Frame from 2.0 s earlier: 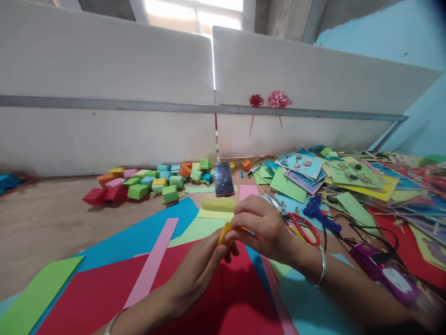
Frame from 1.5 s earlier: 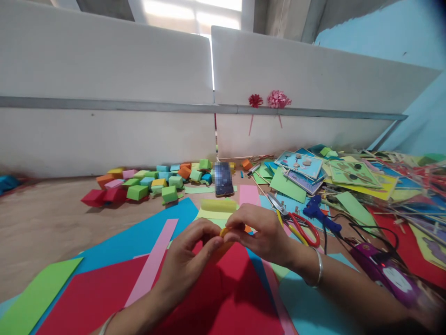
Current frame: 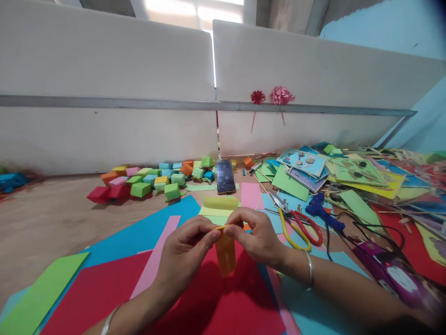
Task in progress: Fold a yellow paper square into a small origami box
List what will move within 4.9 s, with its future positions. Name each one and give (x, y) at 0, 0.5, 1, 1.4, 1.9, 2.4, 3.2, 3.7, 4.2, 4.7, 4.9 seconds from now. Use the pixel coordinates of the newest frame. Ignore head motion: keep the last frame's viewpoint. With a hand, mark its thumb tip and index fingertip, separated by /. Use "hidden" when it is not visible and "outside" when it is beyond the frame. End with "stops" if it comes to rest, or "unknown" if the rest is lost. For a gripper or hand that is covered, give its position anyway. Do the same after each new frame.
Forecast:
yellow paper square: (225, 251) (217, 226) (218, 221) (225, 223) (225, 227) (227, 240) (224, 257) (222, 239) (220, 218) (222, 215) (223, 216)
left hand: (221, 229)/(219, 239) (207, 209)/(202, 218) (212, 211)/(200, 216) (216, 216)/(213, 207) (217, 217)/(217, 222) (222, 228)/(216, 242) (218, 237)/(217, 251) (213, 229)/(213, 240) (210, 213)/(202, 216) (205, 218)/(204, 213) (199, 217)/(204, 216)
right hand: (221, 227)/(226, 233) (221, 219)/(219, 235) (214, 238)/(216, 214) (229, 212)/(229, 225) (231, 214)/(233, 222) (227, 219)/(234, 228) (237, 235)/(230, 243) (233, 223)/(242, 232) (240, 211)/(231, 208) (247, 207)/(239, 206) (247, 206)/(239, 207)

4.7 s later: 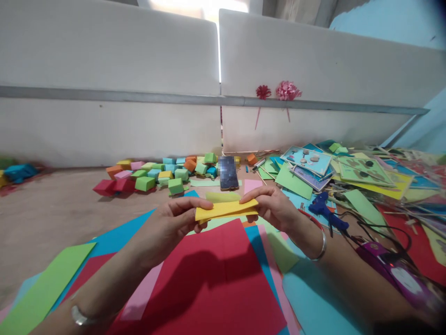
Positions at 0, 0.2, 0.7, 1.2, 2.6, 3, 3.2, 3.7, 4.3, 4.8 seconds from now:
yellow paper square: (226, 210) (227, 211) (223, 202) (226, 224) (224, 230) (228, 238) (227, 249) (218, 252) (234, 248) (229, 249)
left hand: (210, 213)/(209, 208) (204, 212)/(209, 211) (202, 205)/(205, 203) (220, 221)/(227, 223) (225, 229)/(220, 233) (225, 237)/(207, 253) (215, 251)/(212, 259) (208, 249)/(209, 251) (223, 252)/(222, 260) unknown
right hand: (252, 204)/(243, 202) (252, 203)/(243, 204) (245, 198)/(238, 200) (227, 219)/(228, 224) (226, 227)/(227, 233) (237, 231)/(240, 236) (239, 237)/(239, 242) (231, 245)/(233, 250) (255, 267)/(255, 273) (254, 269)/(256, 276)

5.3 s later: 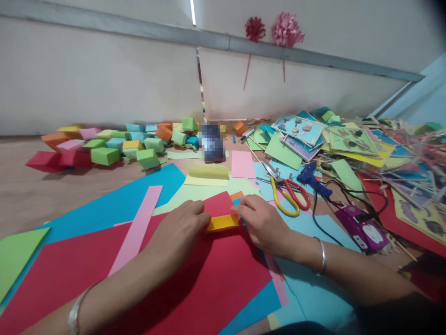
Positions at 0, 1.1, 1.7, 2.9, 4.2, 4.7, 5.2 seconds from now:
yellow paper square: (222, 222) (223, 224) (219, 219) (220, 226) (236, 236) (229, 236) (233, 233)
left hand: (200, 226)/(199, 235) (202, 225)/(217, 216) (205, 233)/(215, 204) (213, 230)/(205, 221) (213, 234)/(232, 229) unknown
right hand: (243, 215)/(232, 214) (244, 226)/(245, 235) (242, 224)/(243, 232) (233, 226)/(233, 231) (264, 227)/(268, 237) (260, 226)/(263, 235) unknown

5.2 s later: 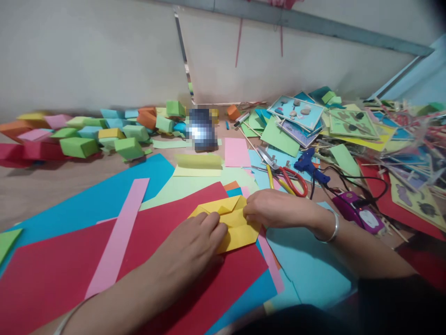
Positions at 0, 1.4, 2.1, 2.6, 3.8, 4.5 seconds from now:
yellow paper square: (229, 224) (223, 217) (219, 221) (218, 222) (199, 245) (217, 211)
left hand: (217, 252)/(216, 243) (192, 232)/(193, 239) (196, 274)/(199, 272) (171, 289)/(176, 296) (205, 203)/(208, 212) (202, 221)/(202, 224)

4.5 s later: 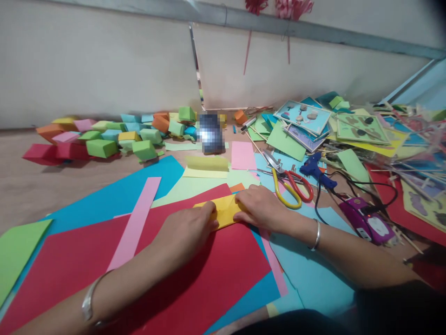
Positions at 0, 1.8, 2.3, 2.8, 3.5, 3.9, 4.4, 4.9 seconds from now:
yellow paper square: (223, 211) (219, 219) (223, 219) (222, 223) (216, 217) (215, 196) (219, 220) (222, 232)
left hand: (208, 220)/(208, 223) (171, 236)/(161, 240) (207, 234)/(203, 243) unknown
right hand: (233, 218)/(238, 206) (264, 248)/(268, 257) (248, 220)/(244, 226) (234, 243)/(233, 245) (233, 231)/(230, 234) (235, 219)/(226, 212) (235, 208)/(242, 204) (239, 215)/(242, 220)

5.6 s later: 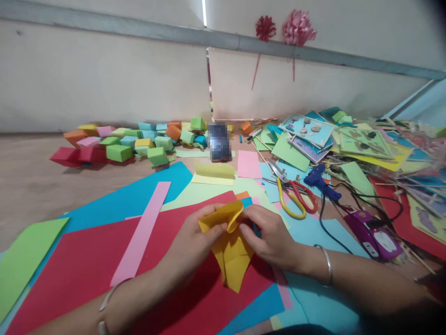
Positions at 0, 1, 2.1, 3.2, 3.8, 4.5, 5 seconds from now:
yellow paper square: (229, 243) (243, 244) (244, 249) (230, 250) (242, 242) (241, 241) (237, 248)
left hand: (234, 221)/(233, 214) (238, 224)/(229, 215) (244, 220)/(239, 218) (229, 224)/(228, 225) (238, 230)/(240, 221) (245, 246)/(243, 211) (240, 229)/(244, 209)
right hand: (244, 223)/(239, 228) (252, 210)/(246, 210) (252, 215)/(240, 216) (248, 216)/(241, 214) (252, 209)/(242, 212) (246, 210)/(240, 210) (245, 215)/(239, 217)

